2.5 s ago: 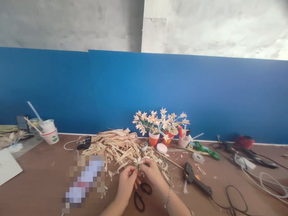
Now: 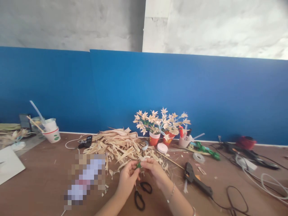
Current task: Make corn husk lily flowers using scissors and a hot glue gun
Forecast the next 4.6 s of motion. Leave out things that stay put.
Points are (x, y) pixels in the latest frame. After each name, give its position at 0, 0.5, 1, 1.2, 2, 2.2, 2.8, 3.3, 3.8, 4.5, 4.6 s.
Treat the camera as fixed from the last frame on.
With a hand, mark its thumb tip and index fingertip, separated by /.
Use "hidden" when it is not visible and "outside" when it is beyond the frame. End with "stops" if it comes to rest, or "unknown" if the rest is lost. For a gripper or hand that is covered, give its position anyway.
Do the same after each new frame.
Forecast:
left hand: (140, 169)/(138, 163) (141, 167)/(140, 172) (140, 170)/(139, 165) (139, 170)/(134, 157) (138, 166)/(137, 167) (139, 166)/(138, 167) (138, 164)/(137, 167) (136, 164)/(135, 168) (135, 164)/(134, 165) (136, 166)/(137, 165) (139, 167)/(138, 162)
right hand: (141, 165)/(142, 166) (141, 168)/(143, 169) (140, 169)/(142, 170) (139, 169)/(142, 170) (138, 169)/(140, 172) (139, 171)/(140, 174) (138, 171)/(139, 172) (138, 169)/(139, 171) (139, 167)/(137, 170) (146, 167)/(142, 168) (146, 167)/(142, 167)

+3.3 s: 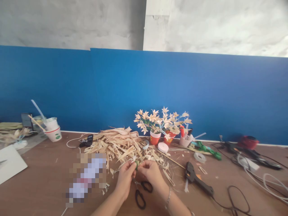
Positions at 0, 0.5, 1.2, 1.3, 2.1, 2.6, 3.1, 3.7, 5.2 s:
corn husk flower with green-wrapped stem: (136, 164) (136, 164) (140, 167) (141, 166) (142, 170) (143, 172) (140, 167) (139, 165) (140, 164)
left hand: (137, 163)/(136, 167) (136, 163)/(135, 164) (137, 165)/(137, 164) (140, 166)/(139, 161) (142, 168)/(141, 170) (143, 168)/(142, 171) (140, 164)/(139, 168) (141, 166)/(140, 168) (139, 165)/(139, 169)
right hand: (138, 168)/(140, 170) (139, 166)/(138, 169) (146, 166)/(142, 167) (146, 166)/(143, 166) (146, 170)/(143, 171) (143, 172)/(142, 175) (144, 167)/(142, 167) (145, 167)/(142, 167) (145, 170)/(142, 167)

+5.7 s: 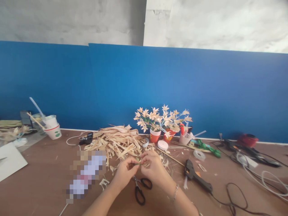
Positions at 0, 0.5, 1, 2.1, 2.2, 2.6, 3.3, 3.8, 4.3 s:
corn husk flower with green-wrapped stem: (140, 161) (141, 164) (140, 164) (140, 166) (140, 166) (140, 166) (140, 169) (140, 165) (139, 169)
right hand: (144, 167)/(141, 166) (145, 171)/(142, 170) (143, 169)/(142, 173) (145, 170)/(142, 173) (145, 171)/(142, 174) (145, 170)/(142, 173) (142, 172)/(140, 176) (141, 168)/(141, 169) (141, 173)/(141, 176)

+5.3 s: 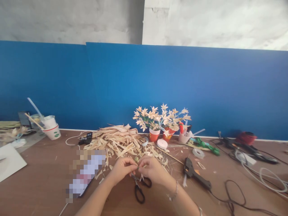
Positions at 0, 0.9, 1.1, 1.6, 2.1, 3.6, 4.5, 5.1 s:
right hand: (140, 170)/(140, 173) (141, 174)/(141, 175) (141, 175)/(142, 176) (141, 173)/(140, 173) (139, 177)/(141, 177) (142, 160)/(139, 159) (140, 160)/(141, 164) (141, 160)/(141, 163)

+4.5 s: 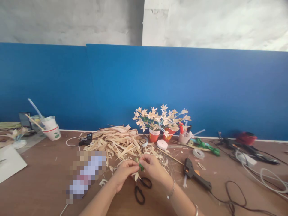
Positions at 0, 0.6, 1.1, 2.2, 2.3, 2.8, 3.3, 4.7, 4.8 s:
black hot glue gun: (192, 172) (192, 172) (188, 173) (198, 160) (191, 160) (153, 173) stops
right hand: (140, 161)/(141, 165) (141, 161)/(141, 163) (178, 161)/(174, 160) (196, 165)/(194, 161) (187, 164)/(185, 161) (154, 176)/(154, 176) (150, 179)/(152, 177) (153, 178)/(154, 177) (153, 178)/(153, 178)

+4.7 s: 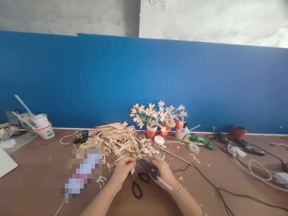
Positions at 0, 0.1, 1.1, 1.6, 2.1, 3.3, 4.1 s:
black hot glue gun: (150, 169) (150, 170) (150, 171) (152, 175) (183, 161) (187, 166) (187, 166)
right hand: (150, 173)/(151, 172) (150, 173)/(151, 172) (149, 174)/(150, 173) (151, 176)/(152, 174) (192, 168)/(188, 159) (141, 163)/(142, 163) (136, 162)/(139, 164)

